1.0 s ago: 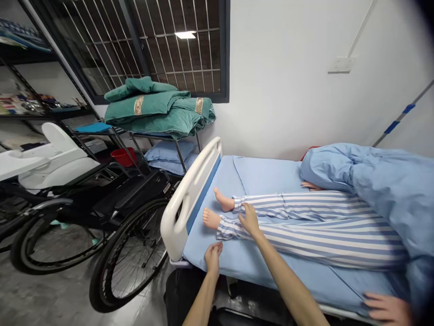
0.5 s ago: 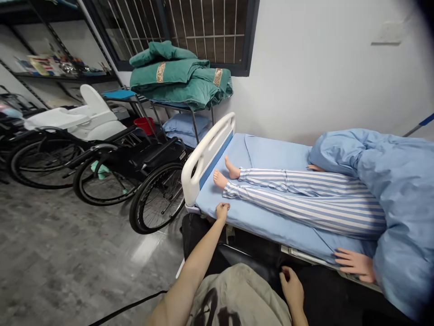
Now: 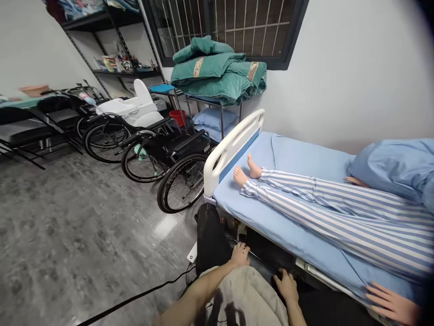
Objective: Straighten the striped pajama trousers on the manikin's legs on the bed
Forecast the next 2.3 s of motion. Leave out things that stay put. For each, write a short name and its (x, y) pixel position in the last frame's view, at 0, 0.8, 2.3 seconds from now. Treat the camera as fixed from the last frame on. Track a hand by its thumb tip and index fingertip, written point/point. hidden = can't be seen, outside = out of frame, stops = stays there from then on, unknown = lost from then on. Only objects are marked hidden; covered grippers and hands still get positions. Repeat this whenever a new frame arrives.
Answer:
manikin's left leg in striped pajamas: (322, 224) (322, 224) (299, 204)
black padded chair: (261, 265) (261, 261) (250, 247)
left hand: (249, 264)/(254, 253) (246, 255)/(248, 248) (248, 181)/(247, 182)
right hand: (278, 275)/(281, 271) (276, 271)/(278, 271) (249, 183)/(257, 179)

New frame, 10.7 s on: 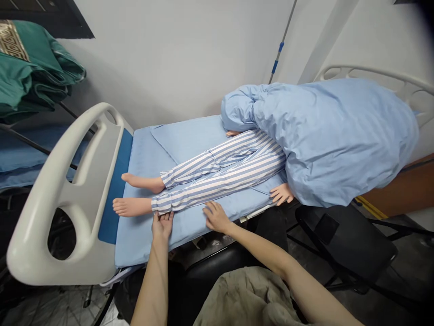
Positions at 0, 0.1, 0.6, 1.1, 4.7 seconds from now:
manikin's right leg in striped pajamas: (207, 160) (207, 160) (207, 160) (207, 160) (208, 146)
left hand: (160, 211)/(162, 210) (162, 211)/(162, 211) (147, 223)/(145, 222) unknown
right hand: (207, 218)/(203, 209) (216, 216)/(213, 208) (229, 207)/(227, 202) (229, 207)/(227, 202) (239, 143)/(228, 137)

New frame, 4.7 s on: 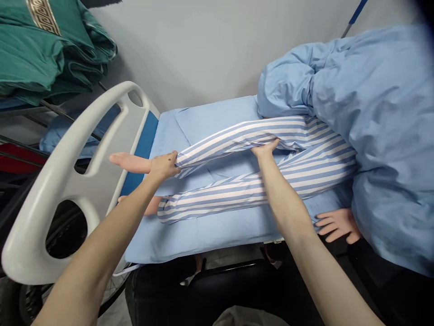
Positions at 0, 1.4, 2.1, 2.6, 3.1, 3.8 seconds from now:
manikin's right leg in striped pajamas: (234, 139) (235, 149) (241, 129) (258, 114) (242, 126) (236, 144)
right hand: (279, 136)/(264, 127) (271, 135)/(259, 132) (289, 116)/(277, 114) (299, 107)/(297, 101) (288, 114)/(278, 111) (276, 134)/(266, 131)

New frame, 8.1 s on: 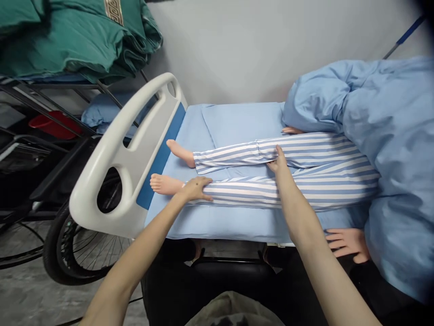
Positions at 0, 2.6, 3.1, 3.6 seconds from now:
manikin's left leg in striped pajamas: (258, 192) (281, 181) (282, 181) (268, 186)
left hand: (208, 193)/(209, 182) (216, 192)/(218, 177) (215, 191)/(217, 179) unknown
right hand: (276, 144)/(273, 144) (358, 201)/(334, 186) (353, 200)/(333, 187) (322, 198)/(311, 189)

